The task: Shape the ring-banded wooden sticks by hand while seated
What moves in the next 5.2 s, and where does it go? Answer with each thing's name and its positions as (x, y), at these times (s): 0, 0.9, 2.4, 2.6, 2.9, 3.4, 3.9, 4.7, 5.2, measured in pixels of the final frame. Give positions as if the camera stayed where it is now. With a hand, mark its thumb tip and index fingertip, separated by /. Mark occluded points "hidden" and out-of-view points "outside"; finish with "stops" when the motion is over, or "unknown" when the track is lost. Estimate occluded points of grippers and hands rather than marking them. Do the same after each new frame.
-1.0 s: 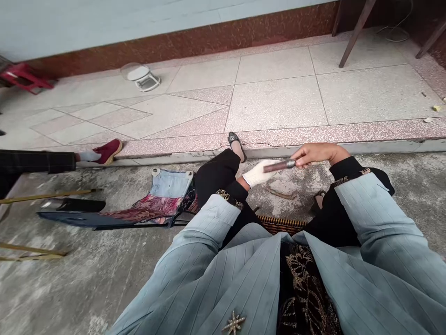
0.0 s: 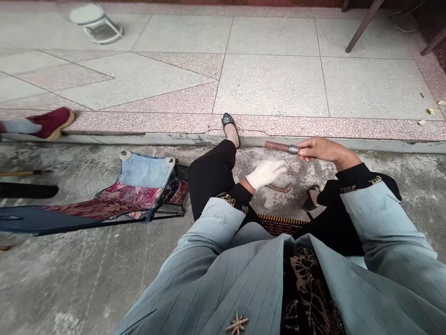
brown wooden stick with metal rings: (301, 151) (297, 163) (310, 162) (311, 169) (300, 153) (309, 153) (301, 156) (301, 174) (308, 158)
right hand: (297, 155)/(295, 159) (295, 169)/(291, 171) (302, 167)/(305, 168) (303, 179)/(305, 181) (296, 158)/(291, 159) (301, 155)/(303, 157) (298, 162)/(290, 163) (301, 177)/(295, 179) (301, 162)/(302, 164)

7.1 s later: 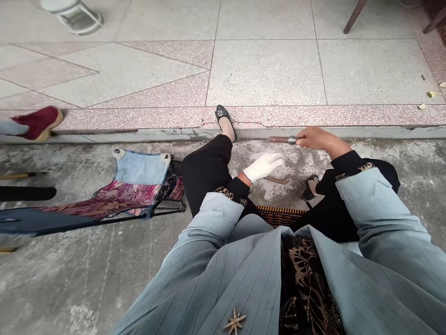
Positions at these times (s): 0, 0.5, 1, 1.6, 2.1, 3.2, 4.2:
brown wooden stick with metal rings: (302, 141) (301, 129) (311, 149) (300, 133) (307, 161) (296, 154) (297, 148)
right hand: (297, 145)/(296, 148) (295, 133)/(293, 137) (298, 155)/(301, 157) (294, 135)/(292, 137) (298, 171)/(301, 172) (294, 160)/(284, 159) (295, 154)/(283, 151)

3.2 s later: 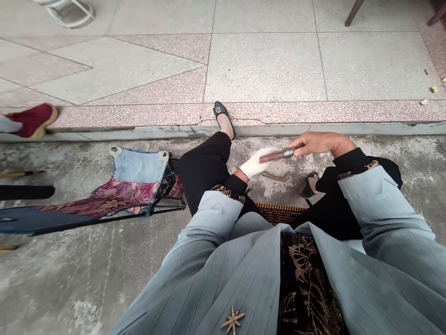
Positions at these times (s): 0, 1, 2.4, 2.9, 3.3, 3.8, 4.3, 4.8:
brown wooden stick with metal rings: (295, 151) (297, 144) (306, 147) (297, 137) (307, 149) (296, 138) (306, 143) (295, 143)
left hand: (281, 154)/(280, 159) (282, 150)/(280, 159) (289, 165)/(282, 172) (283, 152)/(281, 161) (286, 165)/(281, 171) (282, 152)/(280, 160) (285, 162)/(283, 167) (281, 155)/(279, 162)
right hand: (293, 157)/(283, 156) (294, 151)/(282, 148) (293, 152)/(293, 153) (291, 140)/(282, 138) (294, 156)/(295, 156) (292, 141)/(283, 140) (297, 147)/(294, 147) (291, 145)/(284, 145)

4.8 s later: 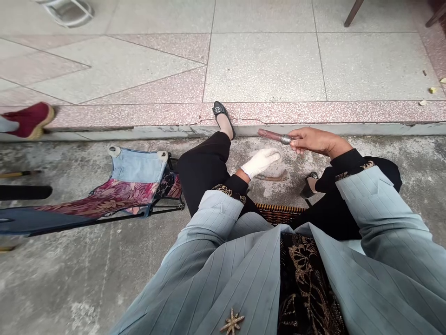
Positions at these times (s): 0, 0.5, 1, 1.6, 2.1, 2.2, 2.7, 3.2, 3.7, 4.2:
brown wooden stick with metal rings: (295, 142) (308, 152) (291, 147) (293, 157) (295, 146) (301, 148) (292, 153) (309, 155) (294, 148) hidden
left hand: (281, 155)/(279, 162) (284, 163)/(281, 168) (282, 159)/(281, 162) (283, 157)/(281, 162) (283, 159)/(280, 164) (282, 164)/(280, 168) (280, 154)/(280, 159) (284, 166)/(282, 170) (279, 156)/(276, 161) (284, 168)/(282, 170)
right hand: (290, 145)/(283, 145) (296, 161)/(296, 163) (286, 148)/(278, 141) (293, 165)/(280, 164) (287, 146)/(282, 140) (289, 150)/(285, 146) (291, 159)/(279, 153) (297, 160)/(295, 160) (288, 150)/(279, 143) unknown

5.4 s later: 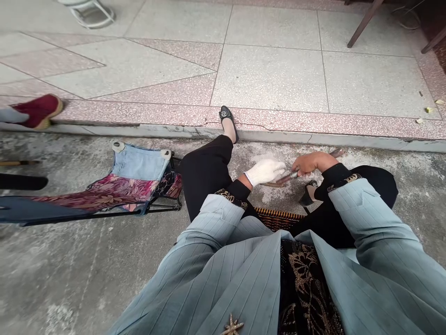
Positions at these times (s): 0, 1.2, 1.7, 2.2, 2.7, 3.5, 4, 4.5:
brown wooden stick with metal rings: (308, 167) (296, 151) (302, 174) (299, 150) (297, 174) (296, 157) (307, 163) (298, 147)
left hand: (283, 170)/(283, 172) (280, 161)/(279, 166) (279, 164)/(280, 166) unknown
right hand: (299, 174)/(294, 175) (293, 153)/(283, 147) (297, 179)/(290, 179) (292, 148)/(287, 142) (296, 178)/(287, 177) (293, 163)/(282, 158) (295, 168)/(291, 167) (292, 148)/(286, 142)

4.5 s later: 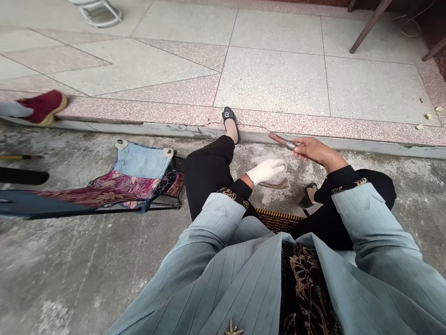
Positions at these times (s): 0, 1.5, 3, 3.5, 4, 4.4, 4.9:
brown wooden stick with metal rings: (300, 150) (297, 163) (312, 161) (302, 150) (305, 179) (305, 148) (311, 169)
right hand: (294, 150)/(289, 144) (294, 168)/(283, 163) (298, 167)/(296, 165) (297, 149)/(294, 152) (299, 185)/(295, 186) (299, 149)/(295, 150) (297, 176)/(299, 176)

